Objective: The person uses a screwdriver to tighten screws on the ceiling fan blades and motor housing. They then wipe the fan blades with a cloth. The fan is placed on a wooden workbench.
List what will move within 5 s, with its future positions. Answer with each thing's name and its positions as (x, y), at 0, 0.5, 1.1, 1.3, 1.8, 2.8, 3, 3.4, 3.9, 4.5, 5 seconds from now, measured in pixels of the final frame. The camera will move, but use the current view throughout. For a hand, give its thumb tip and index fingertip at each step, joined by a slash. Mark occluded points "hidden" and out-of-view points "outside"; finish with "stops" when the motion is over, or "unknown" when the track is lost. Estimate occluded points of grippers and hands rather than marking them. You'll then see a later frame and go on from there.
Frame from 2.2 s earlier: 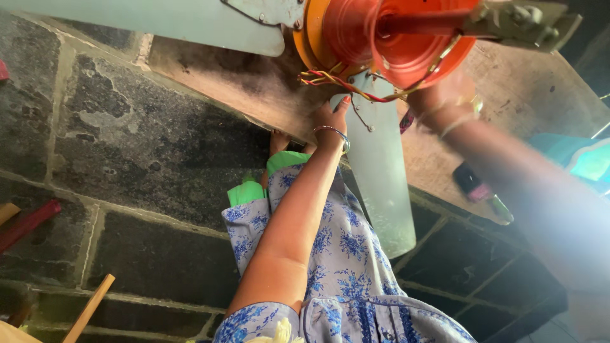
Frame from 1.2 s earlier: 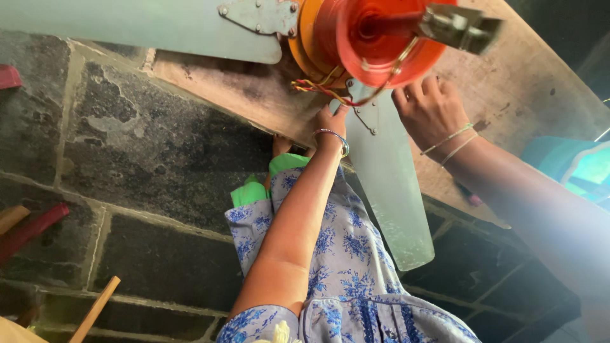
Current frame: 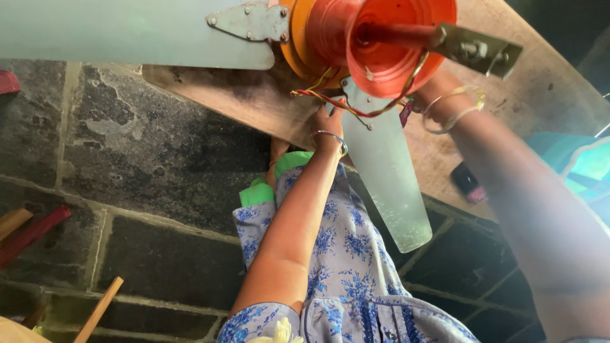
orange ceiling fan with grey blades: (332, 36) (325, 40) (322, 42) (325, 39) (328, 32) (337, 7) outside outside outside outside outside
green and yellow screwdriver: hidden hidden hidden hidden hidden (260, 56) (287, 41) (294, 40) (294, 36) (286, 41) (280, 34)
left hand: (344, 100)/(333, 102) (342, 98)/(330, 99) (344, 99)/(334, 106) (343, 98)/(332, 100) (343, 102)/(331, 108) outside outside outside outside outside outside
right hand: (409, 99)/(409, 95) (401, 92)/(405, 89) (402, 99)/(403, 90) (399, 98)/(404, 97) (402, 98)/(403, 103) (269, 93)/(269, 64) (292, 64)/(292, 49) (304, 62)/(300, 44) (303, 62)/(299, 38) (287, 53)/(298, 46) (280, 41)/(287, 51)

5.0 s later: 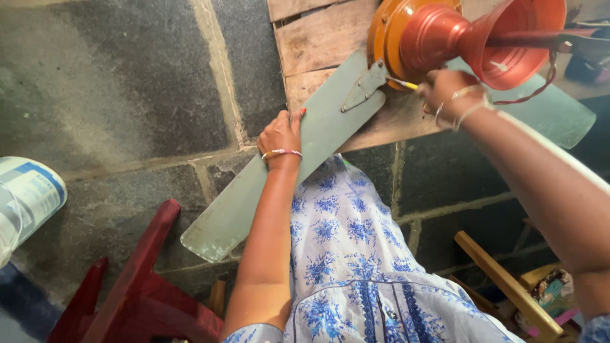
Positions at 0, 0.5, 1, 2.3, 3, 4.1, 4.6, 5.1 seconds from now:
orange ceiling fan with grey blades: (419, 40) (415, 38) (411, 36) (408, 43) (404, 40) (452, 36) outside outside
green and yellow screwdriver: (417, 88) (414, 81) (406, 67) (397, 68) (399, 68) (606, 28) outside outside
left hand: (301, 111)/(289, 121) (299, 111)/(287, 124) (300, 110)/(288, 124) (301, 110)/(289, 123) (303, 109)/(291, 121) (311, 99)/(297, 109) outside outside
right hand: (422, 93)/(428, 96) (423, 85)/(426, 90) (424, 84)/(416, 73) (415, 80)/(418, 81) (417, 74)/(425, 76) outside outside outside

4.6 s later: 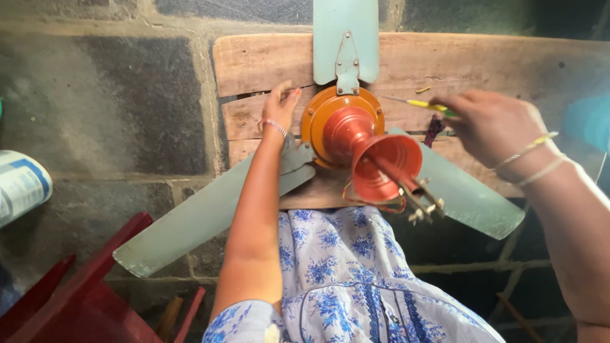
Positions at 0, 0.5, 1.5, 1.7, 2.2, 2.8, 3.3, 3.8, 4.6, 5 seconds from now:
orange ceiling fan with grey blades: (343, 129) (345, 101) (337, 89) (337, 90) (335, 90) stops
green and yellow screwdriver: (429, 106) (389, 77) (384, 69) (390, 75) (392, 73) (391, 69) (384, 67) (377, 58) (386, 76) (371, 62)
left hand: (297, 91)/(291, 83) (332, 50)/(330, 41) (337, 44)/(335, 34) (336, 44)/(334, 35) (334, 45)/(332, 34) (333, 44)/(331, 33) (332, 43)/(330, 31) stops
right hand: (450, 121)/(441, 102) (396, 88)/(398, 81) (388, 76)/(399, 76) (392, 80)/(403, 80) (396, 72)/(410, 78) (392, 64)/(406, 64) (388, 61)/(404, 67) (387, 60)/(396, 57) (387, 76)/(403, 78) (386, 68)/(387, 63)

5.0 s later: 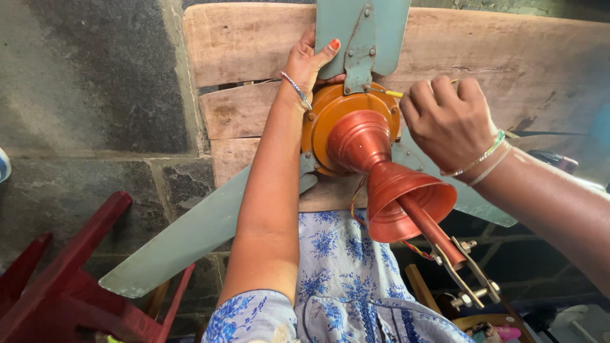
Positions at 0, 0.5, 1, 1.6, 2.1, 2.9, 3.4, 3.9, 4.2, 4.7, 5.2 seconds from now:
green and yellow screwdriver: (400, 95) (407, 104) (408, 100) (401, 100) (386, 98) (372, 99) (358, 94) (376, 99) (365, 89) (360, 92) (365, 99)
right hand: (418, 105)/(421, 100) (412, 108)/(425, 110) (422, 118)/(420, 104) (412, 117)/(414, 106) (406, 114)/(400, 97) (392, 109)/(390, 97) (391, 108)/(384, 99) (385, 108)/(377, 80) (394, 99)/(387, 89) (386, 108)/(373, 89) (393, 111)/(377, 105)

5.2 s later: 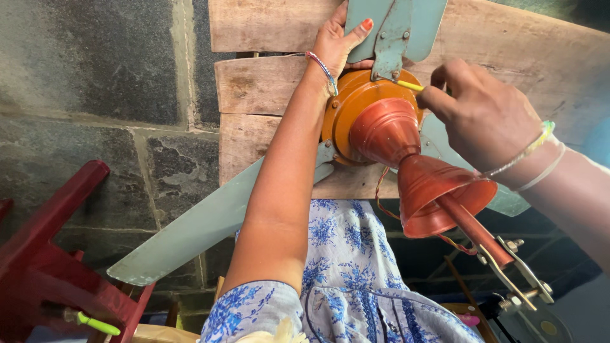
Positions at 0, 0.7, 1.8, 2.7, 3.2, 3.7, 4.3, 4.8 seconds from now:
orange ceiling fan with grey blades: (376, 120) (374, 120) (371, 123) (372, 119) (391, 120) (401, 125) stops
green and yellow screwdriver: (419, 89) (423, 82) (420, 92) (519, 117) (515, 107) (535, 113) stops
dark maroon cloth: hidden hidden hidden (443, 118) (443, 118) (512, 131) (547, 244) (491, 289)
left hand: (370, 23)/outside (367, 21)/(364, 2) (363, 22)/(359, 4) (346, 34)/(332, 3) (347, 78)/(339, 35) (336, 95)/(336, 62) (365, 186)/(366, 179) (413, 294)/(438, 277)
right hand: (443, 105)/(425, 96) (426, 103)/(444, 83) (431, 102)/(449, 96) (495, 136)/(494, 123) (489, 113)/(498, 112) (540, 145)/(537, 145) outside/(578, 287) outside

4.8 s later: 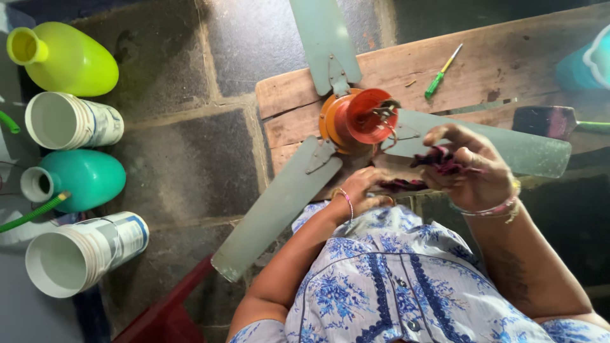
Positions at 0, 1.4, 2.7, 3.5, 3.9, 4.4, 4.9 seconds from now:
orange ceiling fan with grey blades: (351, 121) (351, 121) (351, 121) (327, 135) (328, 135) (334, 132) (340, 136)
dark maroon cloth: (438, 164) (460, 197) (459, 158) (432, 132) (412, 132) (551, 168) (557, 175)
left hand: (383, 202)/(388, 176) (466, 212)/(477, 197) (428, 178)/(433, 173) (368, 168)/(373, 172) (372, 167)/(381, 172) (379, 168)/(387, 172) (383, 175)/(387, 177)
right hand: (463, 147)/(436, 142) (476, 225)/(465, 187) (482, 162)/(466, 153) (443, 131)/(436, 121) (433, 133)/(430, 117) (551, 160)/(558, 150) (568, 164)/(566, 154)

